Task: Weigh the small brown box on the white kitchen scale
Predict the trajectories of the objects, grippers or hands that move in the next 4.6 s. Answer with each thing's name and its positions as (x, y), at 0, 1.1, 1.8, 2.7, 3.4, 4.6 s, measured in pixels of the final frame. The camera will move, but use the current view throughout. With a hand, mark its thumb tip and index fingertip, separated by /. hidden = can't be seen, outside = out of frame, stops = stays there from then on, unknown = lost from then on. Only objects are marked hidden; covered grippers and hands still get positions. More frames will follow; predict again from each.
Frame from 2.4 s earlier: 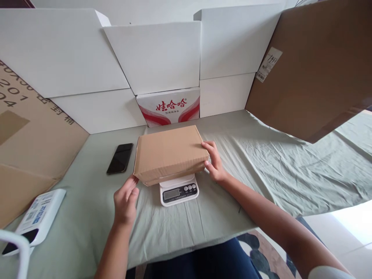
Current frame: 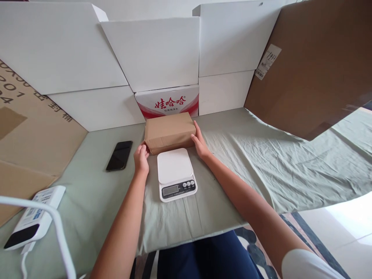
small brown cardboard box: (170, 133) (169, 131) (172, 152) (171, 152) (166, 127) (168, 132)
left hand: (144, 144)/(147, 142) (140, 153)/(145, 146) (139, 183)/(144, 170) (139, 182)/(144, 170) (141, 146)/(147, 141) (142, 144)/(147, 139)
right hand: (191, 133)/(192, 121) (192, 148)/(200, 126) (202, 161)/(201, 141) (202, 160)/(201, 140) (188, 132)/(190, 120) (192, 131)/(192, 123)

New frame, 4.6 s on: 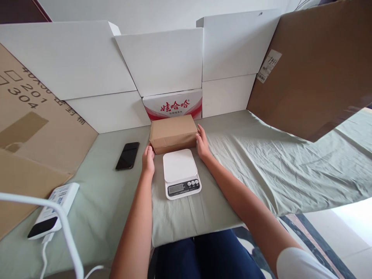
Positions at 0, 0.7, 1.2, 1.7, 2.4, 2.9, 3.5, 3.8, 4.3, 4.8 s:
small brown cardboard box: (173, 134) (173, 130) (176, 134) (178, 152) (178, 152) (178, 152) (178, 153) (175, 132) (173, 134) (173, 135)
right hand: (196, 133)/(196, 125) (195, 137)/(196, 124) (199, 154)/(207, 131) (206, 164)/(208, 141) (213, 160)/(214, 140) (213, 159)/(212, 140) (209, 162)/(207, 142) (202, 144)/(204, 124) (193, 136)/(194, 124) (199, 136)/(201, 125)

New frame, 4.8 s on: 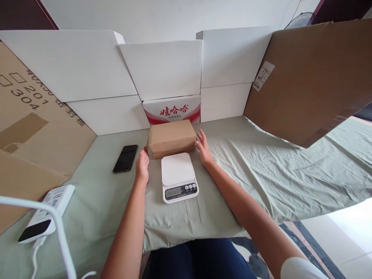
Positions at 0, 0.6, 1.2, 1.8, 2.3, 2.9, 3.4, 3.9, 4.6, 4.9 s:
small brown cardboard box: (172, 139) (172, 138) (174, 148) (175, 159) (174, 158) (174, 158) (174, 158) (173, 130) (173, 139) (173, 139)
left hand: (140, 150)/(146, 146) (148, 151)/(152, 146) (140, 179)/(145, 163) (142, 195)/(146, 178) (137, 194)/(138, 175) (131, 194)/(134, 174) (149, 191)/(144, 172) (138, 151)/(149, 141) (143, 151)/(153, 146) (139, 150)/(146, 144)
right hand: (197, 140)/(200, 129) (189, 146)/(195, 129) (198, 166)/(204, 141) (205, 173)/(205, 150) (208, 172)/(210, 149) (212, 165)/(210, 147) (202, 170)/(206, 146) (198, 140)/(200, 121) (190, 142)/(193, 130) (193, 141)/(198, 127)

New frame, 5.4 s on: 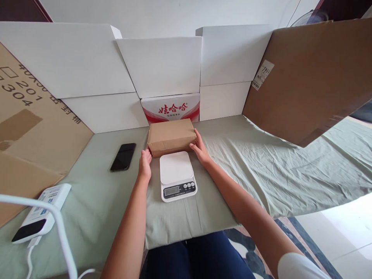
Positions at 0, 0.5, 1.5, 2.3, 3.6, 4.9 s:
small brown cardboard box: (171, 137) (171, 135) (174, 155) (174, 156) (171, 136) (172, 134)
left hand: (140, 148)/(150, 144) (140, 157)/(147, 148) (134, 190)/(146, 173) (132, 190)/(143, 171) (146, 145)/(152, 143) (143, 145)/(150, 143)
right hand: (189, 143)/(193, 128) (190, 147)/(198, 127) (200, 169)/(204, 146) (201, 168)/(204, 145) (190, 137)/(191, 128) (189, 140)/(193, 126)

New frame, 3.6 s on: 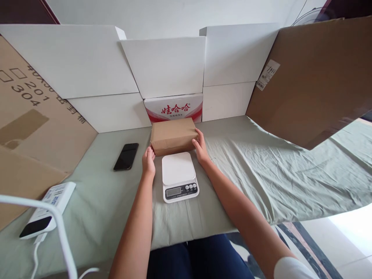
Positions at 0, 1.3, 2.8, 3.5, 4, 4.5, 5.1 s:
small brown cardboard box: (174, 136) (174, 134) (177, 156) (176, 157) (176, 157) (176, 157) (175, 131)
left hand: (149, 146)/(154, 143) (146, 145)/(153, 143) (136, 190)/(141, 171) (133, 190)/(139, 172) (134, 190)/(140, 171) (141, 189)/(148, 172) (148, 149)/(153, 144)
right hand: (193, 138)/(194, 129) (191, 141)/(195, 127) (205, 169)/(212, 147) (211, 162)/(213, 144) (211, 161)/(212, 144) (208, 164)/(205, 147) (199, 135)/(200, 122)

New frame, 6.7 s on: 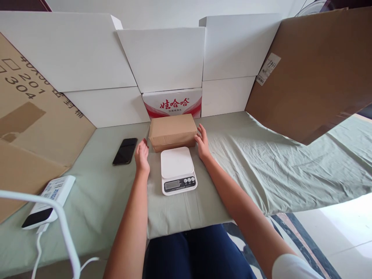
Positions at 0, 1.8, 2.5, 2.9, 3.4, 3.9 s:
small brown cardboard box: (173, 133) (172, 127) (176, 151) stops
left hand: (140, 143)/(145, 138) (144, 155)/(145, 140) (146, 184)/(146, 164) (147, 184)/(146, 164) (132, 186)/(132, 164) (134, 185)/(133, 164)
right hand: (195, 134)/(198, 124) (192, 140)/(201, 121) (199, 163)/(208, 140) (200, 164)/(207, 141) (214, 154)/(223, 136) (211, 154)/(215, 137)

